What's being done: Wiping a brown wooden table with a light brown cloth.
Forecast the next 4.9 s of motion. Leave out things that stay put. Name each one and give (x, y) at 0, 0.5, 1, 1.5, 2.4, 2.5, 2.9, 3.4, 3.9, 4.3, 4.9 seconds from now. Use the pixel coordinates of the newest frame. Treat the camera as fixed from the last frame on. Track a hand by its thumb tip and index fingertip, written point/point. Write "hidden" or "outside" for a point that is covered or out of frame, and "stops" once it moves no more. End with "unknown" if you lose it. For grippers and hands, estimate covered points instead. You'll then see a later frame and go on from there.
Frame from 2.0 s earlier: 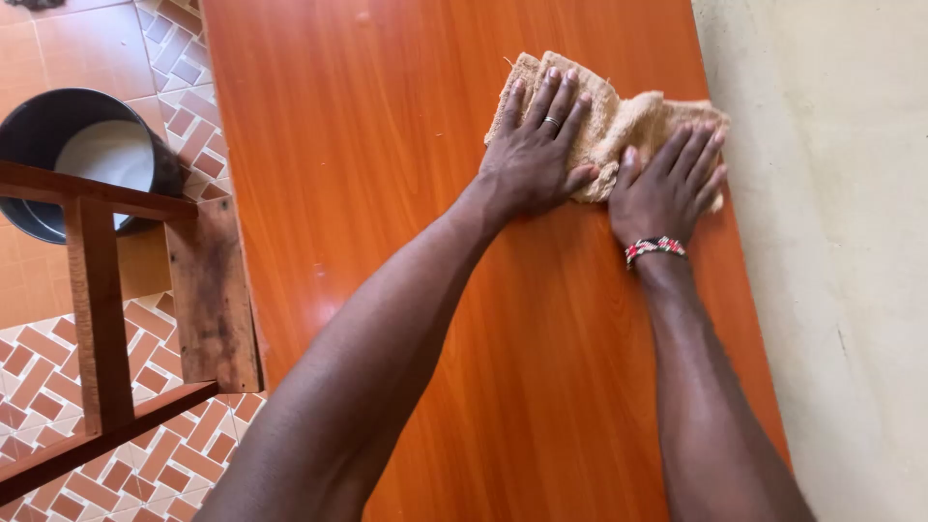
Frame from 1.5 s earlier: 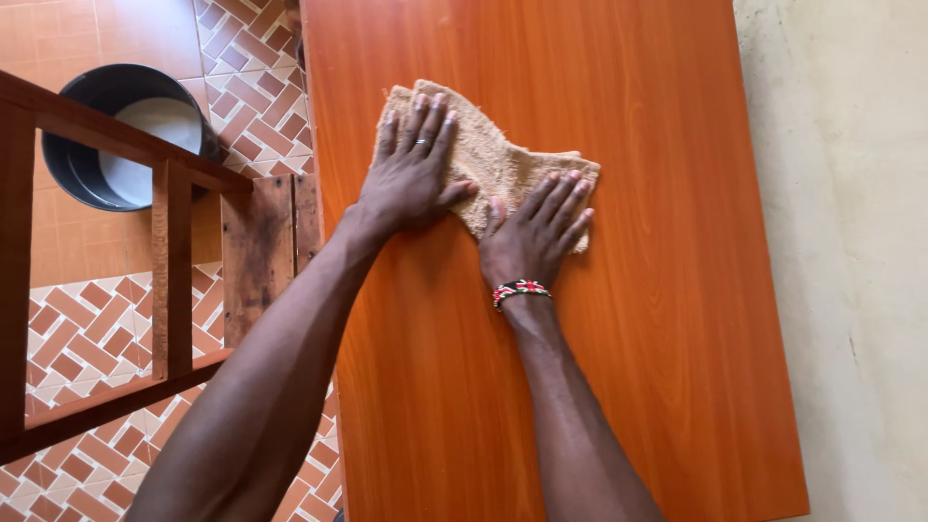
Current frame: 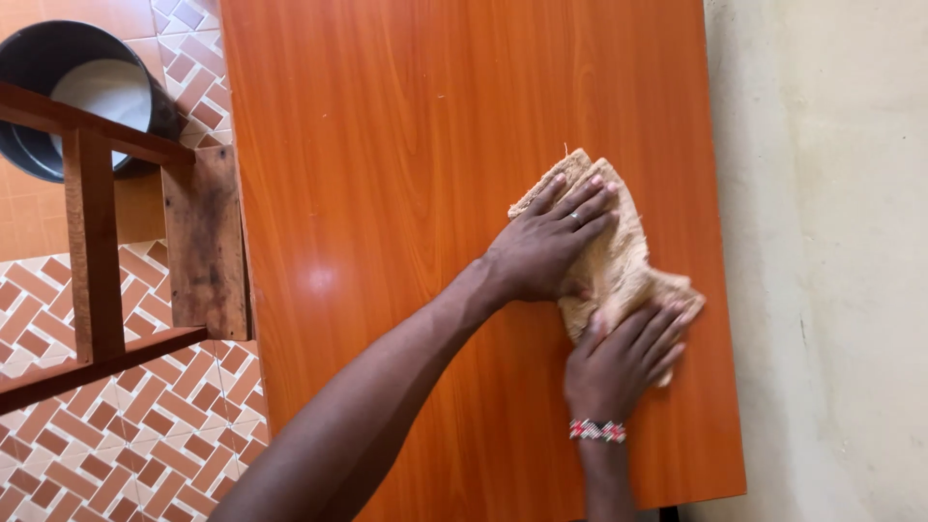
light brown cloth: (609, 264) (393, 181) (346, 213) (355, 175) (582, 224) (547, 230) (411, 221) (403, 342) (574, 290) (489, 170) (601, 334)
left hand: (586, 300)/(610, 208) (388, 183)/(352, 112) (339, 258)/(265, 217) (370, 212)/(288, 183) (568, 241)/(544, 168) (540, 243)/(525, 170) (391, 252)/(352, 198) (364, 400)/(317, 351) (408, 338)/(369, 298) (414, 335)/(376, 294) (409, 326)/(371, 286)
right hand: (598, 315)/(660, 301) (383, 254)/(462, 216) (360, 214)/(391, 173) (380, 167)/(425, 115) (592, 252)/(656, 231) (555, 262)/(620, 243) (435, 217)/(497, 183) (393, 307)/(454, 260) (572, 243)/(649, 226) (465, 127)/(528, 84) (596, 290)/(666, 270)

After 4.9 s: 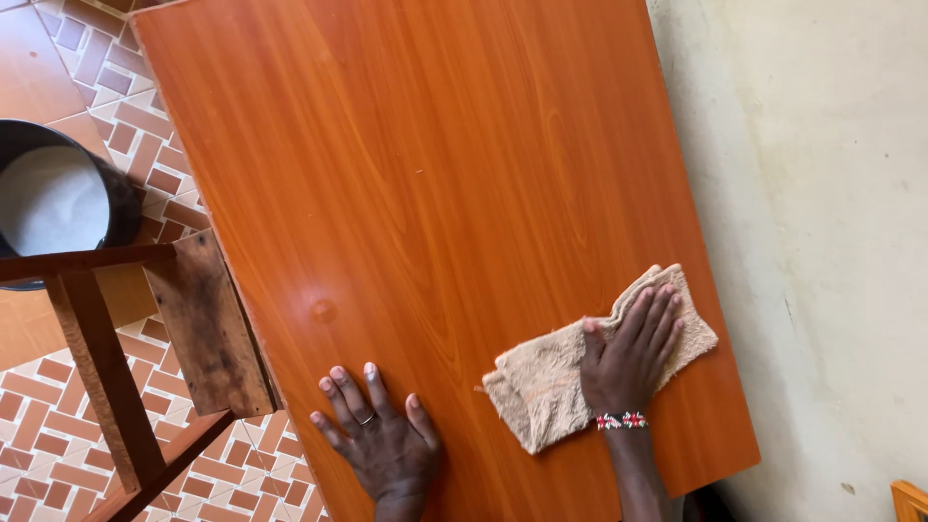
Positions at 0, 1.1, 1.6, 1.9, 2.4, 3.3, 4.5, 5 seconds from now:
light brown cloth: (597, 362) (596, 396) (428, 137) (414, 305) (531, 173) (583, 300) outside (508, 347)
left hand: (410, 393)/(364, 365) (408, 392)/(362, 364) (416, 388)/(369, 358) (410, 396)/(360, 374) (413, 397)/(364, 368) (417, 397)/(370, 368) (390, 341)/(334, 311) (382, 335)/(340, 301)
right hand: (585, 320)/(651, 285) (580, 364)/(621, 320) (381, 149)/(433, 89) (379, 317)/(422, 245) (522, 130)/(589, 101) (566, 290)/(618, 265) outside/(507, 482) (502, 340)/(544, 309)

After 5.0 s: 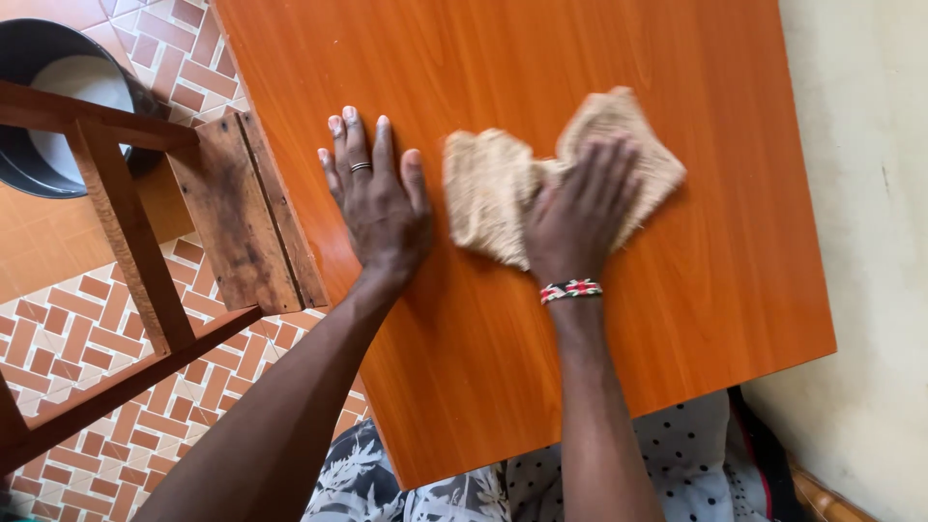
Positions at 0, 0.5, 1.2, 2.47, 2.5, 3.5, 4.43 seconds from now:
light brown cloth: (558, 186) (651, 327) (578, 337) (676, 206) (677, 186) (696, 275) outside
left hand: (423, 156)/(378, 118) (437, 157)/(382, 117) (451, 165)/(387, 114) (445, 163)/(388, 118) (445, 164)/(388, 120) (442, 156)/(388, 105) (438, 153)/(380, 102)
right hand: (551, 178)/(602, 137) (658, 308)/(712, 276) (581, 325)/(626, 287) (690, 180)/(764, 184) (696, 160)/(770, 166) (701, 271)/(765, 271) outside

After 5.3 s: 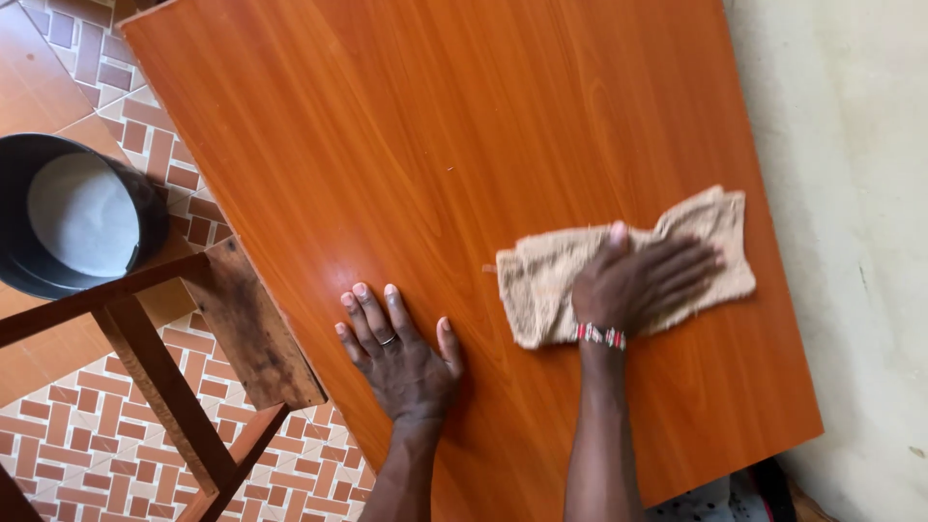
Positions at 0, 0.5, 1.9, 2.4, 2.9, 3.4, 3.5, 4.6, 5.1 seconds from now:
light brown cloth: (624, 273) (435, 94) (561, 163) (679, 255) (608, 434) (645, 165) (594, 122) (520, 372) (520, 372)
right hand: (604, 239)/(682, 239) (412, 30)/outside (531, 131)/(593, 79) (677, 219)/(739, 189) (590, 387)/(664, 381) (650, 108)/(732, 115) (580, 69)/(662, 49) (627, 314)/(667, 295) (635, 311)/(674, 293)

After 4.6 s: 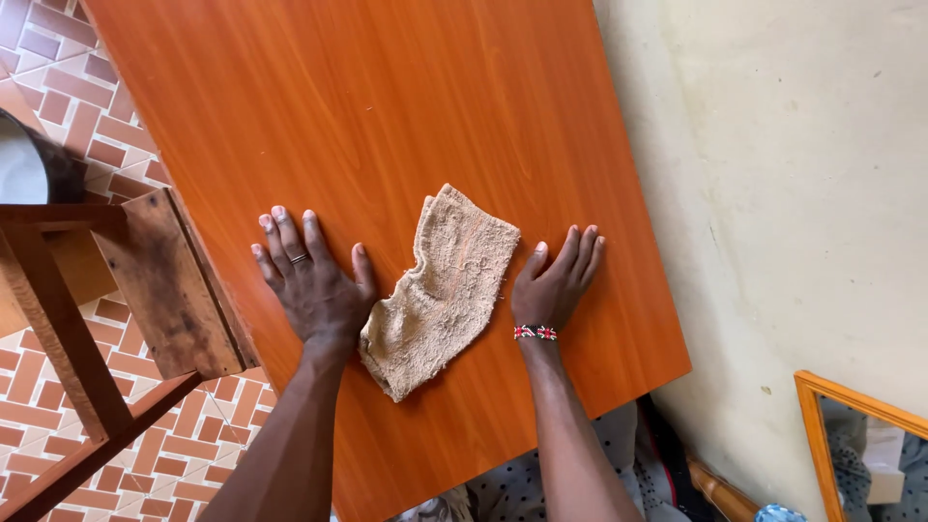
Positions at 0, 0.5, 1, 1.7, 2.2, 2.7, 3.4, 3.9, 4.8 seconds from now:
light brown cloth: (441, 290) (441, 290) (431, 292) (315, 370) (251, 223) (199, 84) (211, 65) (309, 337) (174, 74)
left hand: (359, 248)/(304, 213) (359, 242)/(307, 211) (460, 308)/(444, 274) (349, 354)/(284, 354) (271, 205)/(191, 204) (227, 59)/(143, 33) (256, 37)/outside (367, 365)/(325, 328) (200, 37)/(118, 19)

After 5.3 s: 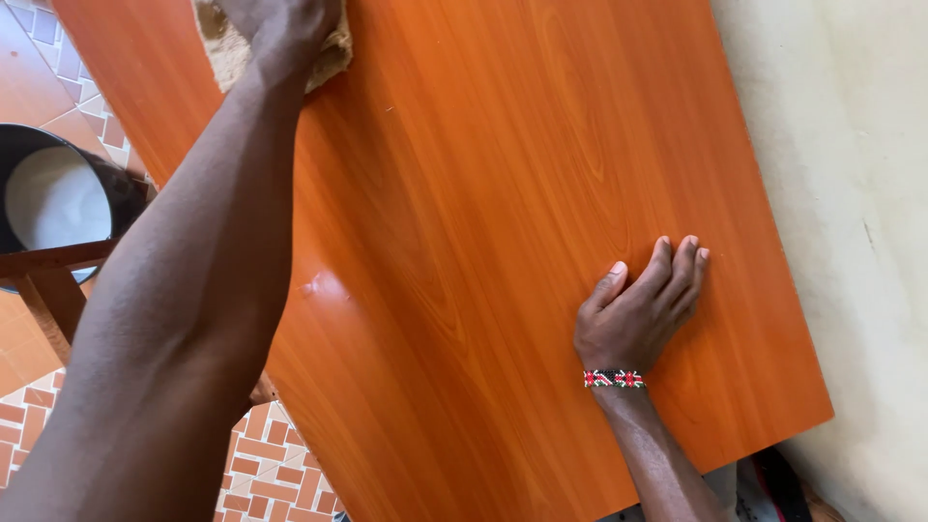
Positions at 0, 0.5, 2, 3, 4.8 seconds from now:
light brown cloth: (308, 86) (455, 70) hidden hidden outside
right hand: (621, 269)/(666, 244) (621, 264)/(664, 237) (625, 250)/(673, 223) stops

